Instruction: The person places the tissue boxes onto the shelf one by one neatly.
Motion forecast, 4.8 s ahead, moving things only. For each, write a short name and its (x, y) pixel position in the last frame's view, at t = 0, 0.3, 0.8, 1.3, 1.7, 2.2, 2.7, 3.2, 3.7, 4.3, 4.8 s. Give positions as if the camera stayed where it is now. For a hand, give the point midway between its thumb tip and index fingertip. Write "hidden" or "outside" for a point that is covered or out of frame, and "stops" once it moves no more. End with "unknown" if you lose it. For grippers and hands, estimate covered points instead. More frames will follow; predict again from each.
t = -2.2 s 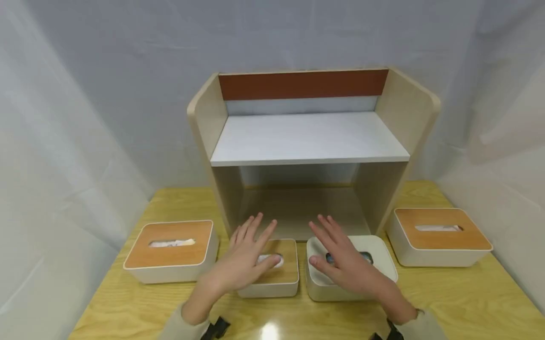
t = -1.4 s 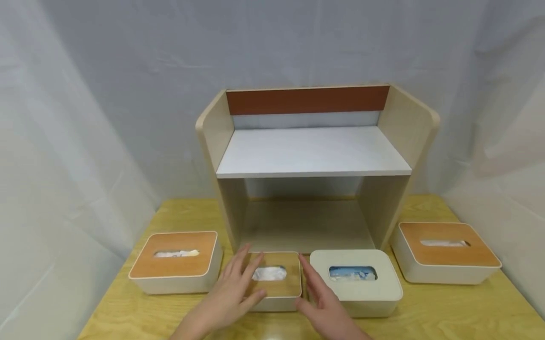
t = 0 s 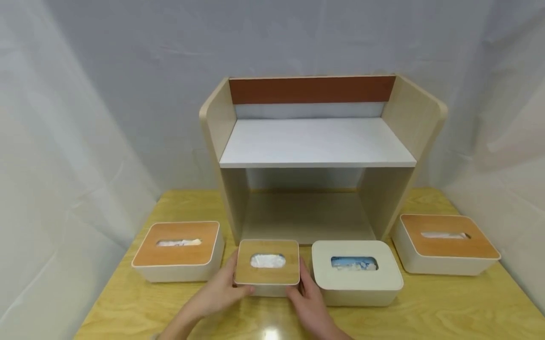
small white tissue box with bamboo lid: (268, 267) (267, 255) (270, 247) (270, 240) (270, 238) (270, 234) (270, 233) (270, 229) (271, 219) (269, 213) (270, 211)
left hand: (246, 261) (244, 251) (248, 245) (247, 237) (246, 236) (244, 237) (242, 238) (242, 237) (245, 229) (244, 223) (244, 222)
right hand: (285, 265) (283, 254) (285, 247) (287, 246) (286, 246) (284, 244) (286, 245) (284, 243) (285, 229) (281, 224) (282, 222)

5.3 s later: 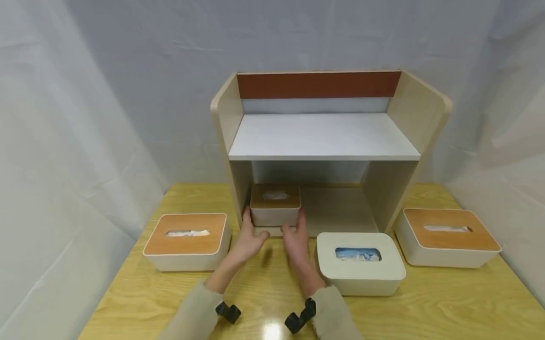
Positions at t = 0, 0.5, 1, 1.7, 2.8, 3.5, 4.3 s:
left hand: (250, 217) (252, 220) (265, 222) (279, 227) (290, 226) (307, 242) (318, 253)
right hand: (287, 216) (284, 218) (295, 221) (337, 219) (362, 221) (377, 241) (377, 254)

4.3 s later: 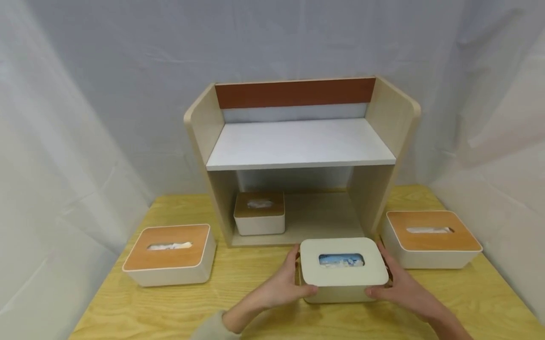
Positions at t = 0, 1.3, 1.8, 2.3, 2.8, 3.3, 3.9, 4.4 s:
cream tissue box with blue tissue pack: (342, 268) (340, 265) (335, 253) (333, 247) (331, 245) (330, 242) (329, 235) (328, 230)
left hand: (302, 260) (303, 257) (298, 245) (296, 239) (295, 238) (294, 235) (289, 236) (288, 239)
right hand: (362, 259) (357, 257) (352, 247) (347, 242) (345, 239) (346, 237) (347, 235) (350, 235)

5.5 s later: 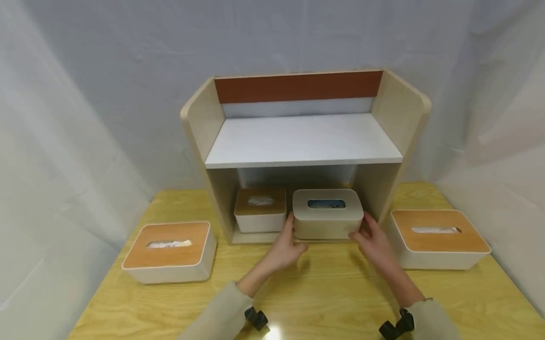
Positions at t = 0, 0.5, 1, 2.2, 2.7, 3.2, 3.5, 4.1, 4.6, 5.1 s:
left hand: (290, 224) (290, 223) (291, 223) (293, 223) (295, 226) (289, 234) (281, 243) (247, 257) (215, 259) (180, 256)
right hand: (349, 219) (347, 219) (349, 218) (350, 219) (349, 219) (346, 224) (333, 230) (293, 246) (274, 251) (253, 257)

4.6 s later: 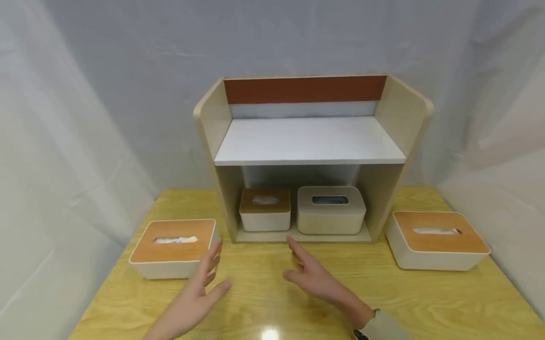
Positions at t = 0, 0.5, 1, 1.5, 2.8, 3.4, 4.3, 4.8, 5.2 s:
large white tissue box with orange wooden lid: (175, 248) (175, 248) (175, 248) (175, 248) (174, 248) (172, 251) (183, 255) (197, 250) (211, 245)
left hand: (222, 254) (187, 251) (145, 243) (130, 249) (148, 249) (143, 250) (150, 257) (164, 252) (178, 247)
right hand: (278, 249) (258, 254) (238, 259) (216, 264) (203, 247) (203, 248) (217, 254) (232, 248) (246, 243)

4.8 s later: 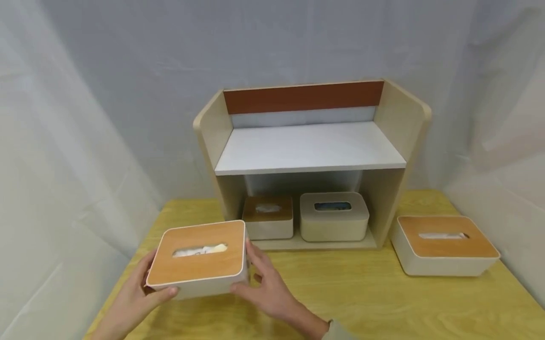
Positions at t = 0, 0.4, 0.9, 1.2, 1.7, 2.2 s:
large white tissue box with orange wooden lid: (200, 259) (213, 254) (231, 248) (244, 241) (256, 228) (263, 210)
left hand: (167, 261) (181, 256) (196, 249) (208, 241) (219, 228) (218, 216)
right hand: (234, 256) (248, 251) (266, 246) (278, 239) (293, 228) (303, 213)

